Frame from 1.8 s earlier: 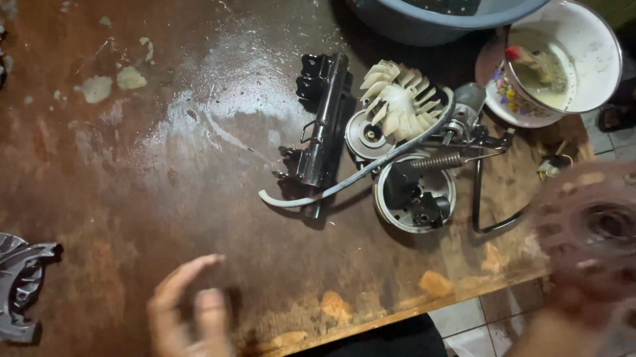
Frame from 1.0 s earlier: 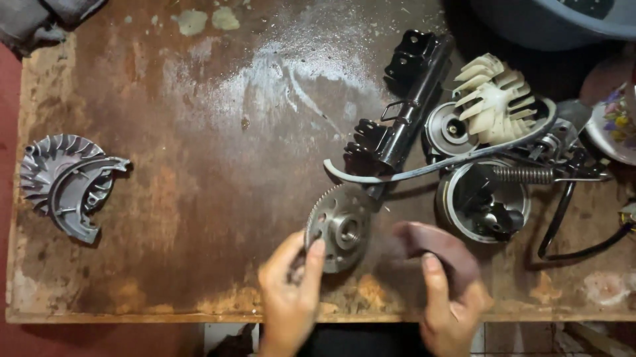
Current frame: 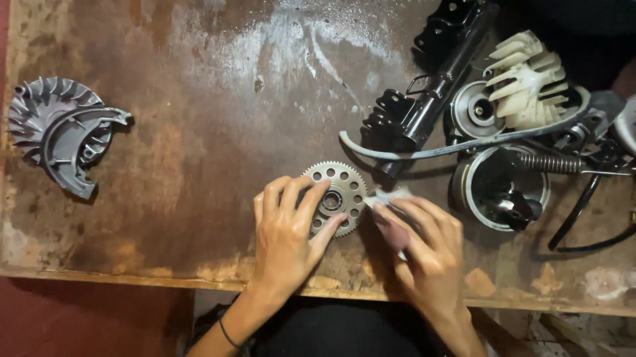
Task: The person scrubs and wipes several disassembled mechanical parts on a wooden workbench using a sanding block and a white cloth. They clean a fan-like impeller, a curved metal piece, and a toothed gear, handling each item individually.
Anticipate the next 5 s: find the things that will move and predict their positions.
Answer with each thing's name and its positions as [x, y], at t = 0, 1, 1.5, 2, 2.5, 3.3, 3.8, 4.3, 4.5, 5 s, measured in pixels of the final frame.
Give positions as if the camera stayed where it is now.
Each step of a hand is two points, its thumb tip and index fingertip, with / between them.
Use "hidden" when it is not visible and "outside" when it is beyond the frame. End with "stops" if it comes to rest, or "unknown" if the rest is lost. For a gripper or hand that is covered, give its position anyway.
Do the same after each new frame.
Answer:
toothed metal gear with holes: [331, 199] [341, 213] [342, 210] [343, 211] [347, 211] [344, 206] [344, 208] [344, 208] [342, 207] [341, 199]
folded maroon and white sandpaper: [391, 218] [372, 221] [375, 220] [376, 223] [378, 234] [370, 247] [372, 233] [377, 219] [384, 216] [377, 219]
left hand: [343, 218]/[324, 179] [332, 233]/[337, 215] [353, 247]/[346, 214] [349, 241]/[349, 206] [344, 213]/[338, 159] [347, 206]/[333, 113] [354, 229]/[337, 179] [341, 228]/[339, 187] [337, 227]/[339, 187] [337, 218]/[338, 180]
right hand: [404, 244]/[392, 209] [366, 252]/[366, 212] [363, 257]/[368, 224] [351, 271]/[366, 224] [352, 274]/[370, 233] [345, 280]/[367, 237] [348, 270]/[369, 223] [373, 259]/[369, 226] [382, 259]/[368, 226] [383, 259]/[367, 226]

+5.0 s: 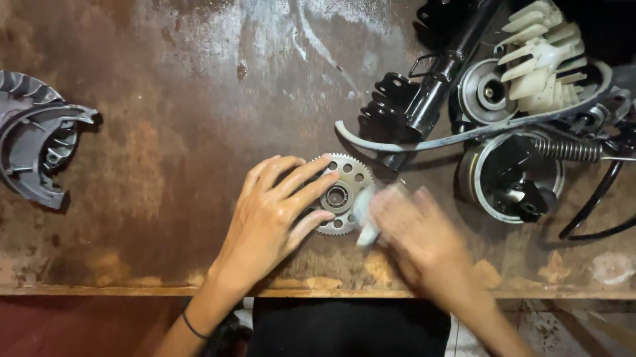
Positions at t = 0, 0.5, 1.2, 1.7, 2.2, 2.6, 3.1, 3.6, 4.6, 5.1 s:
toothed metal gear with holes: [336, 195] [336, 202] [340, 191] [335, 193] [330, 199] [329, 197] [326, 202] [322, 203] [324, 196] [328, 197]
folded maroon and white sandpaper: [376, 212] [362, 243] [349, 257] [355, 244] [351, 247] [369, 206] [359, 217] [338, 251] [344, 237] [358, 222]
left hand: [332, 216]/[333, 174] [326, 219]/[336, 180] [330, 224]/[328, 185] [333, 189]/[327, 175] [330, 195]/[328, 187] [328, 197]/[327, 189] [321, 199]/[328, 193] [313, 198]/[340, 153] [327, 190]/[308, 94] [330, 192]/[314, 95]
right hand: [382, 253]/[365, 221] [357, 277]/[353, 231] [369, 272]/[338, 246] [374, 260]/[349, 232] [367, 257]/[340, 232] [368, 244]/[347, 218] [366, 248]/[344, 224] [354, 261]/[333, 242] [360, 251]/[340, 225] [370, 245]/[347, 219]

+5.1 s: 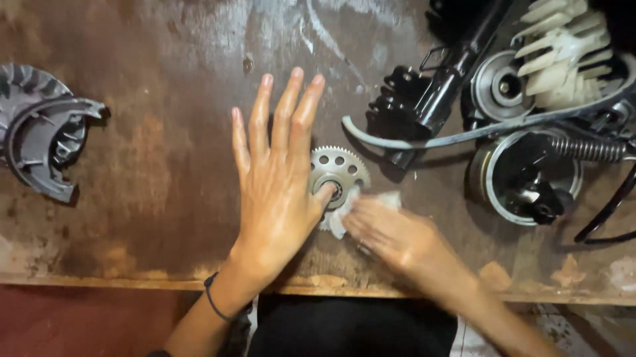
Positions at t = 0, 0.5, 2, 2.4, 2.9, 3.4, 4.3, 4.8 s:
toothed metal gear with holes: [330, 188] [331, 189] [322, 185] [322, 185] [316, 182] [321, 187] stops
folded maroon and white sandpaper: [361, 214] [375, 208] [358, 185] [354, 181] [350, 189] [353, 199] [355, 206] [347, 182]
left hand: [332, 183]/[315, 82] [334, 185]/[317, 81] [337, 205]/[317, 165] [330, 200]/[315, 164] [326, 200]/[309, 161] [325, 206]/[316, 165] [322, 212]/[318, 170] [320, 212]/[316, 167]
right hand: [372, 237]/[349, 211] [376, 234]/[348, 213] [348, 221]/[344, 174] [329, 227]/[344, 169] [315, 244]/[341, 173] [324, 232]/[347, 176] [355, 233]/[345, 189] [349, 219]/[339, 176]

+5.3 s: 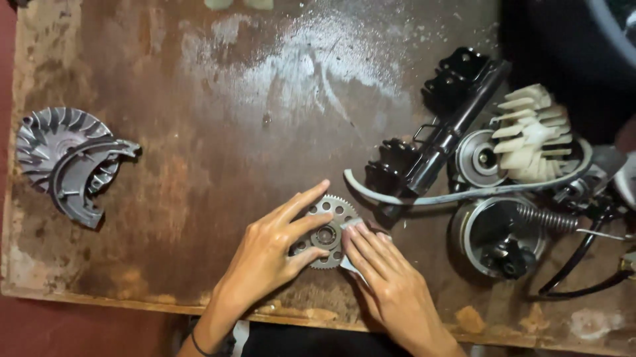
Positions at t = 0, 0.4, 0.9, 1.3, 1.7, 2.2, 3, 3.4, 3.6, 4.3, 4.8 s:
toothed metal gear with holes: [325, 233] [327, 212] [313, 192] [310, 193] [319, 200] [309, 199] [306, 206] [297, 211] [306, 215] [304, 210] [310, 220]
folded maroon and white sandpaper: [358, 245] [360, 241] [346, 224] [337, 197] [347, 216] [341, 224] [316, 187] [309, 195] [322, 207] [328, 223] [324, 210]
left hand: [324, 254]/[329, 216] [313, 231]/[316, 183] [317, 212]/[306, 187] [317, 212]/[312, 194] [321, 220]/[316, 203] [309, 223]/[308, 204] [315, 235]/[309, 211] [308, 234]/[301, 219] [308, 236]/[305, 220] [302, 236]/[304, 216] [311, 240]/[309, 223]
right hand: [359, 273]/[348, 234] [356, 267]/[349, 230] [341, 250]/[335, 209] [329, 224]/[332, 184] [336, 246]/[339, 202] [336, 246]/[331, 205] [328, 217]/[315, 182] [323, 224]/[311, 189] [326, 237]/[316, 202] [339, 238]/[328, 212] [331, 235]/[320, 202]

